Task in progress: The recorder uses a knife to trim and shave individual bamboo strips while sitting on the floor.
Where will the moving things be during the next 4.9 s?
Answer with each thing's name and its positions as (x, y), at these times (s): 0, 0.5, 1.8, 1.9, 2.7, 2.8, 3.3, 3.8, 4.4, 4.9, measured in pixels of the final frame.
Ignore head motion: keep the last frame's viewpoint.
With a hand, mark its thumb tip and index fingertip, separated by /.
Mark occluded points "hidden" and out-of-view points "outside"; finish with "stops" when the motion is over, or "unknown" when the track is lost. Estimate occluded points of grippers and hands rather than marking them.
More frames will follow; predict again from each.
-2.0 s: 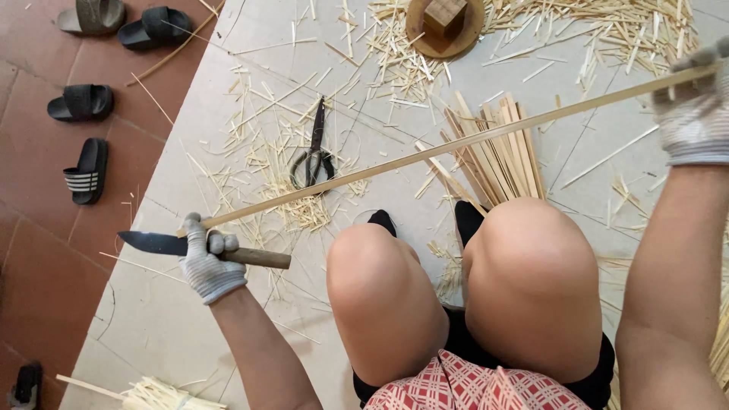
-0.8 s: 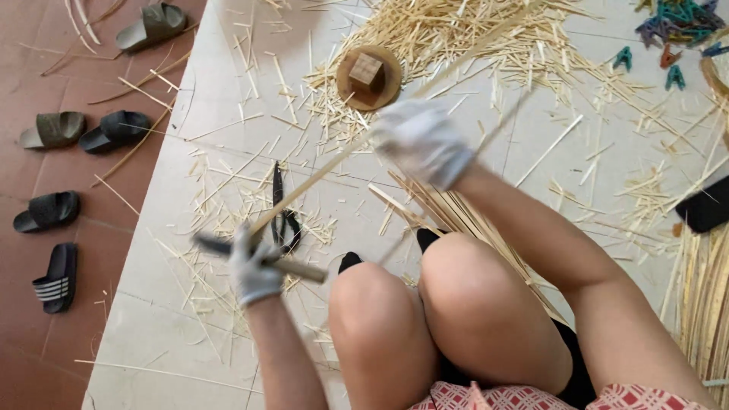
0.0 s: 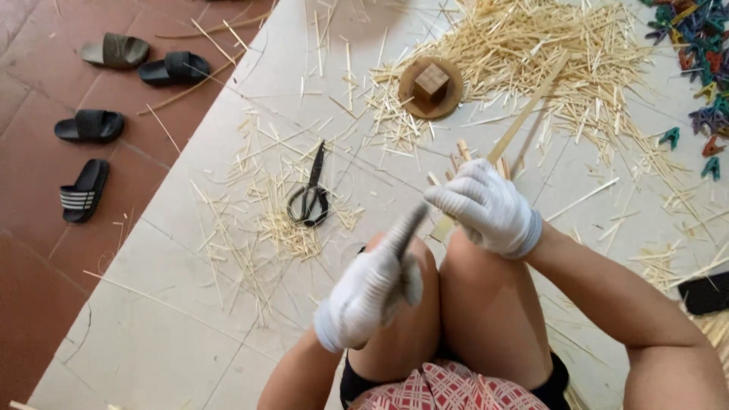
knife with wooden handle: (393, 253) (430, 267) (271, 220) (269, 199) (302, 159) (342, 158) (376, 174) (373, 176) (381, 185) (366, 177)
long bamboo strip: (501, 146) (498, 138) (445, 154) (456, 152) (444, 138) (426, 126) (396, 131) (382, 124) (364, 125) (337, 119)
left hand: (381, 251)/(410, 207) (424, 283)/(424, 218) (258, 188)/(275, 148) (260, 165)/(277, 136) (303, 129)/(313, 117) (336, 109)/(351, 100) (384, 133)/(394, 135) (376, 134)/(388, 134) (393, 141)/(399, 151) (376, 141)/(381, 144)
right hand: (456, 212)/(431, 189) (455, 224)/(429, 200) (442, 158)/(432, 148) (439, 161)/(430, 151) (459, 147)/(455, 140) (457, 148)/(453, 142) (429, 150)/(425, 145) (447, 159)/(444, 156) (445, 162)/(442, 157) (451, 164)/(448, 155)

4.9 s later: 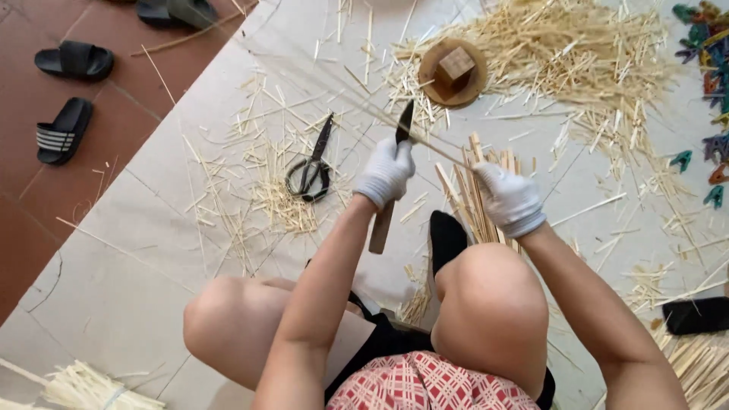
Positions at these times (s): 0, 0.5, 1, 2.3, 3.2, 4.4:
knife with wooden handle: (392, 177) (417, 203) (398, 186) (427, 217) (450, 237) (412, 190)
long bamboo strip: (370, 114) (314, 120) (347, 139) (555, 149) (549, 162) (513, 163)
left hand: (408, 142)/(411, 146) (438, 169)/(439, 175) (422, 169)/(431, 143) (421, 209)/(445, 214) (441, 247)/(465, 216) (399, 141)/(413, 142)
right hand: (480, 176)/(477, 166) (484, 187)/(477, 176) (581, 206)/(573, 211) (472, 201)/(469, 185) (480, 227)/(475, 210) (477, 150)/(473, 129)

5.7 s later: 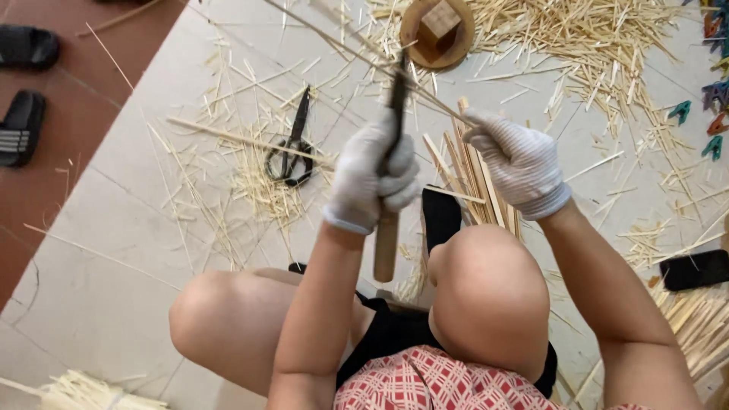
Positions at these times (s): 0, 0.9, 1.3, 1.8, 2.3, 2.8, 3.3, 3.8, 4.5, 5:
knife with wooden handle: (392, 165) (388, 165) (387, 166) (416, 183) (425, 184) (426, 186) (429, 210) (414, 188) (468, 153) (506, 136)
long bamboo strip: (456, 116) (409, 92) (404, 88) (381, 70) (382, 70) (381, 61) (437, 71) (463, 185) (272, 338) (541, 120)
left hand: (379, 110)/(387, 152) (386, 115)/(400, 137) (387, 119)/(406, 121) (405, 129)/(423, 117) (429, 136)/(438, 142) (434, 139)/(440, 137) (447, 161)/(457, 170) (424, 150)/(439, 160) (461, 157)/(468, 139) (484, 169)/(472, 139)
right hand: (479, 136)/(472, 121) (481, 128)/(483, 120) (480, 129)/(485, 123) (477, 135)/(483, 130) (472, 136)/(479, 130) (468, 145)/(470, 137) (475, 158)/(473, 154) (571, 225)/(572, 219) (368, 310)/(312, 288) (442, 213)/(408, 201)

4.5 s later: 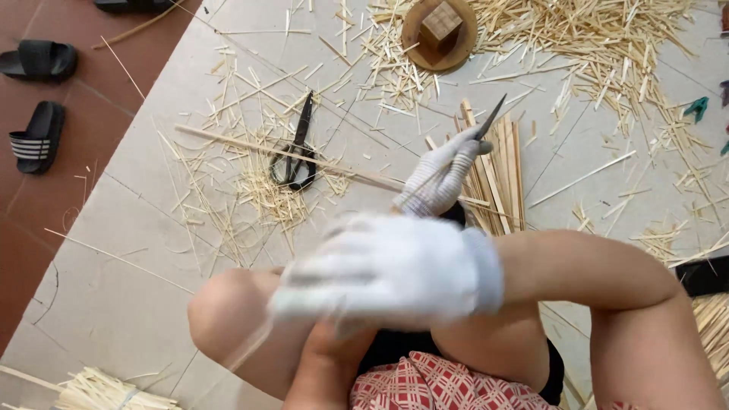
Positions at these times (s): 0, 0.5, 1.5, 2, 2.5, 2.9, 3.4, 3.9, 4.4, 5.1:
knife with wooden handle: (469, 146) (507, 128) (422, 195) (422, 200) (398, 182) (400, 184) (377, 171) (405, 184) (398, 181) (410, 181)
long bamboo strip: (268, 330) (534, 110) (590, 107) (595, 95) (560, 149) (547, 151) (452, 112) (418, 83) (417, 87) (403, 68)
left hand: (462, 150)/(469, 132) (484, 162)/(473, 132) (417, 147)/(430, 192) (418, 152)/(434, 191) (383, 126)/(414, 127) (390, 125)/(410, 142) (371, 113)/(388, 144) (402, 121)/(414, 144) (399, 119)/(411, 130) (408, 119)/(421, 134)
right hand: (363, 303)/(305, 282) (437, 206)/(401, 195) (465, 121)/(466, 116) (473, 133)/(473, 132) (469, 114)/(468, 112) (466, 116)/(466, 109) (473, 119)/(475, 114) stops

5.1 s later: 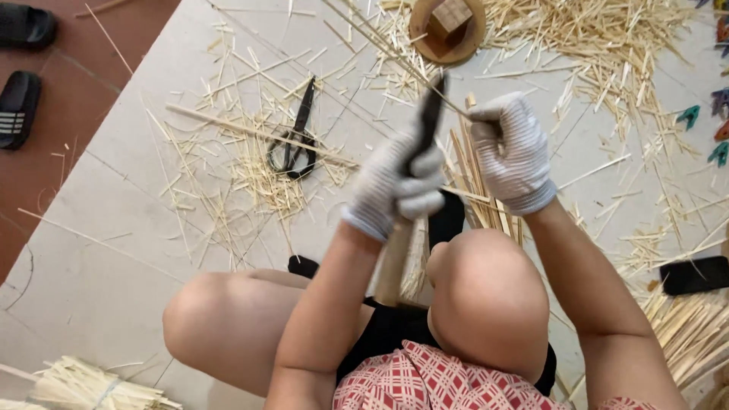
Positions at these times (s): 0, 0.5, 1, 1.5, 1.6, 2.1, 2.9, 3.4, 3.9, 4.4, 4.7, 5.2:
knife with wooden handle: (412, 188) (407, 184) (435, 206) (426, 196) (426, 196) (433, 195) (362, 174) (295, 162) (353, 173) (368, 190) (327, 155) (418, 191)
long bamboo strip: (410, 71) (392, 64) (379, 62) (409, 60) (417, 58) (446, 66) hidden hidden hidden hidden hidden hidden
thin bamboo strip: hidden hidden hidden hidden hidden hidden hidden hidden (321, 123) (342, 125) (395, 119) (598, 138)
left hand: (414, 124)/(426, 140) (406, 122)/(419, 148) (435, 138)/(446, 149) (434, 135)/(452, 141) (434, 137)/(454, 133) (452, 147)/(458, 118) (347, 114)/(374, 105) (251, 118)/(271, 98) (345, 125)/(361, 125) (374, 140)/(386, 159) (316, 111)/(345, 126) (419, 156)/(436, 145)
right hand: (478, 126)/(477, 120) (483, 127)/(482, 123) (479, 130)/(478, 127) (469, 138)/(468, 130) (466, 139)/(468, 129) (466, 138)/(470, 128) (594, 229)/(606, 216) (416, 180)/(416, 172) (408, 190)/(410, 182) (463, 171)/(460, 169) (554, 169)/(553, 168) (459, 144)/(459, 131)

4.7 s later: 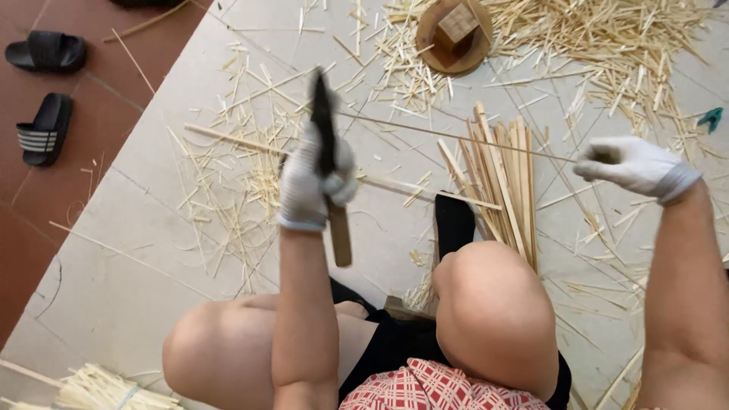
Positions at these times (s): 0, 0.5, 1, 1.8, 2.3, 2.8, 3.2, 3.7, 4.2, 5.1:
knife with wooden handle: (330, 167) (420, 200) (419, 208) (424, 216) (428, 215) (404, 199) (390, 192) (426, 215) (381, 191) (429, 211)
thin bamboo strip: (399, 126) (606, 141) (590, 133) (588, 123) (561, 168) (484, 140) (437, 117) (422, 109) (389, 96) (386, 74)
left hand: (318, 124)/(347, 138) (420, 166)/(438, 154) (410, 159)/(429, 181) (421, 164)/(435, 203) (422, 159)/(439, 174) (401, 145)/(418, 162) (394, 140)/(416, 151) (425, 150)/(441, 166) (392, 134)/(402, 159) (422, 144)/(430, 166)
right hand: (568, 169)/(567, 168) (461, 151)/(462, 138) (458, 136)/(460, 129) (468, 147)/(464, 144) (464, 140)/(465, 137) (473, 136)/(470, 129) (475, 137)/(474, 131) (470, 135)/(469, 132) (472, 135)/(472, 129) (466, 135)/(466, 131)

